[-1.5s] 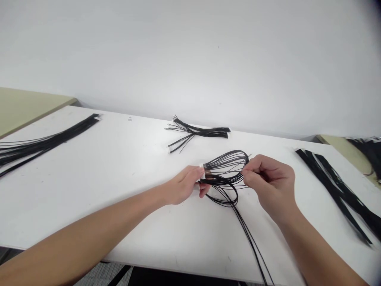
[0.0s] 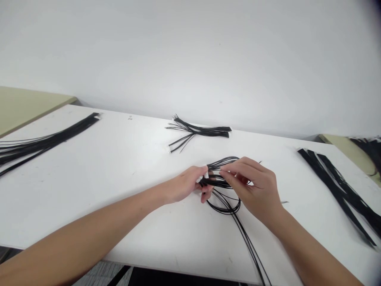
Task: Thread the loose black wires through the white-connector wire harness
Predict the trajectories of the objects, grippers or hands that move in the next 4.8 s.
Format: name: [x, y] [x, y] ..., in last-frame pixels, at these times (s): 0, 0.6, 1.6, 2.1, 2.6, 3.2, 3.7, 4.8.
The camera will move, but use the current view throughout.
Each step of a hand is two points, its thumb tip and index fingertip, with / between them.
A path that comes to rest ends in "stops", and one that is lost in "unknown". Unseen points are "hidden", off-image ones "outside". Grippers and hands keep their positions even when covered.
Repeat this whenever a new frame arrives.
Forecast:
black wire harness with white connectors: [221, 183] [221, 183] [221, 183] [221, 172] [218, 163] [218, 164] [219, 163] [221, 174]
left hand: [209, 167]/[206, 190] [210, 167]/[205, 193] [211, 168]/[204, 193] [206, 159]/[206, 181] [198, 152]/[203, 170] [203, 155]/[208, 173] [204, 154]/[214, 171] [205, 161]/[207, 181]
right hand: [227, 173]/[223, 175] [227, 172]/[222, 178] [226, 172]/[221, 178] [237, 161]/[241, 152] [233, 159]/[231, 167] [222, 176]/[230, 176] [218, 179]/[218, 183] [275, 142]/[269, 145]

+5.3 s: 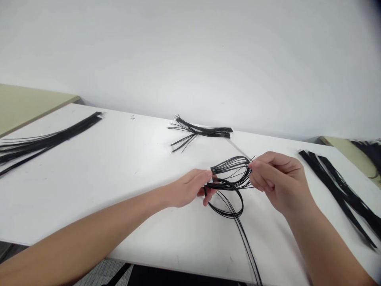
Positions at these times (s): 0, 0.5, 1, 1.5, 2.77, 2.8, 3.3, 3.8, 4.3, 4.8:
black wire harness with white connectors: [227, 184] [227, 182] [226, 182] [226, 182] [224, 187] [224, 187] [215, 159] [219, 164] [218, 164] [221, 173]
left hand: [213, 170]/[211, 200] [211, 174]/[206, 203] [209, 169]/[209, 197] [208, 169]/[209, 196] [212, 173]/[210, 198] [212, 173]/[210, 197] [198, 153]/[200, 164] [201, 156]/[208, 169] [203, 157]/[211, 170] [206, 163]/[203, 178]
right hand: [252, 163]/[258, 171] [248, 180]/[266, 190] [248, 186]/[262, 193] [247, 185]/[261, 191] [227, 176]/[224, 181] [227, 176]/[224, 181] [238, 164]/[235, 165] [236, 177]/[241, 170] [278, 158]/[266, 154] [288, 140]/[277, 142]

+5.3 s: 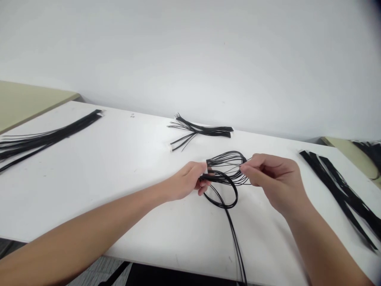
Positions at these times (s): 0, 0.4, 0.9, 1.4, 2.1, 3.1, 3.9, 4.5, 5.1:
black wire harness with white connectors: [223, 176] [223, 178] [223, 182] [222, 185] [222, 186] [221, 185] [221, 189] [223, 169] [218, 160]
left hand: [207, 165]/[203, 188] [208, 168]/[202, 194] [209, 169]/[203, 195] [210, 172]/[205, 197] [210, 171]/[205, 196] [211, 170]/[207, 197] [212, 173]/[203, 199] [203, 159]/[204, 177] [197, 153]/[206, 167]
right hand: [243, 168]/[248, 174] [239, 174]/[245, 183] [235, 172]/[234, 175] [225, 176]/[222, 181] [225, 175]/[219, 181] [224, 175]/[219, 181] [222, 177]/[221, 182] [248, 155]/[250, 153] [216, 181]/[217, 178]

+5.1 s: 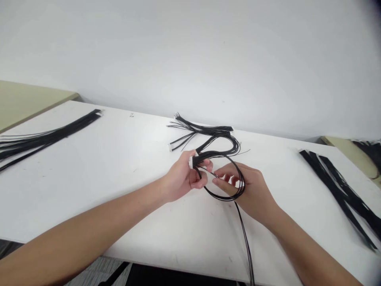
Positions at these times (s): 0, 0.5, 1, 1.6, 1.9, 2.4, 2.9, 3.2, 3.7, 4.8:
black wire harness with white connectors: [217, 160] [219, 160] [222, 169] [223, 176] [228, 183] [224, 182] [223, 183] [223, 188] [225, 178] [226, 163]
left hand: [196, 152]/[206, 166] [200, 152]/[210, 167] [203, 159]/[209, 173] [205, 163]/[203, 179] [212, 171]/[207, 199] [209, 171]/[203, 199] [209, 170]/[203, 198] [211, 174]/[205, 202] [206, 166]/[206, 187] [205, 157]/[209, 174]
right hand: [216, 181]/[216, 178] [221, 176]/[222, 181] [269, 156]/[263, 156] [286, 144]/[280, 135] [250, 173]/[252, 184] [246, 182]/[248, 191] [240, 174]/[237, 179] [226, 178]/[223, 180] [245, 162]/[246, 156] [230, 173]/[226, 175]

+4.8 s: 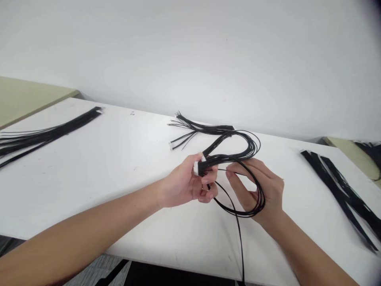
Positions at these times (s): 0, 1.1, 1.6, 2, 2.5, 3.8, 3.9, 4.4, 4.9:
black wire harness with white connectors: [229, 163] [221, 165] [223, 174] [226, 179] [227, 180] [226, 180] [226, 180] [225, 186] [223, 186]
left hand: [207, 157]/[211, 173] [204, 155]/[213, 171] [207, 160]/[211, 176] [210, 167]/[205, 189] [208, 168]/[207, 189] [207, 167]/[208, 188] [207, 167]/[209, 186] [210, 170]/[203, 195] [210, 170]/[205, 193]
right hand: [232, 173]/[229, 174] [275, 151]/[261, 154] [280, 141]/[268, 134] [248, 167]/[250, 172] [251, 171]/[254, 179] [249, 172]/[252, 179] [249, 173]/[252, 180] [230, 177]/[228, 179] [227, 177]/[224, 180]

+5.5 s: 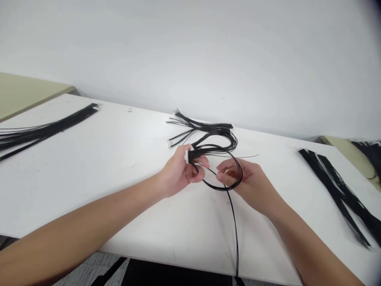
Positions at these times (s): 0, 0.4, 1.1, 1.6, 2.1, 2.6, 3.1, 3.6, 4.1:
black wire harness with white connectors: [214, 155] [216, 157] [219, 167] [219, 168] [223, 172] [223, 172] [222, 175] [220, 177] [220, 161]
left hand: [192, 147]/[202, 161] [195, 148]/[212, 169] [200, 156]/[208, 171] [203, 157]/[206, 180] [208, 161]/[205, 186] [207, 160]/[203, 183] [208, 163]/[204, 184] [209, 164]/[203, 184] [199, 152]/[201, 165]
right hand: [218, 177]/[219, 173] [222, 174]/[222, 178] [259, 157]/[252, 156] [287, 139]/[280, 129] [240, 169]/[244, 177] [238, 171]/[241, 178] [235, 168]/[234, 170] [227, 169]/[225, 171] [247, 151]/[241, 145]

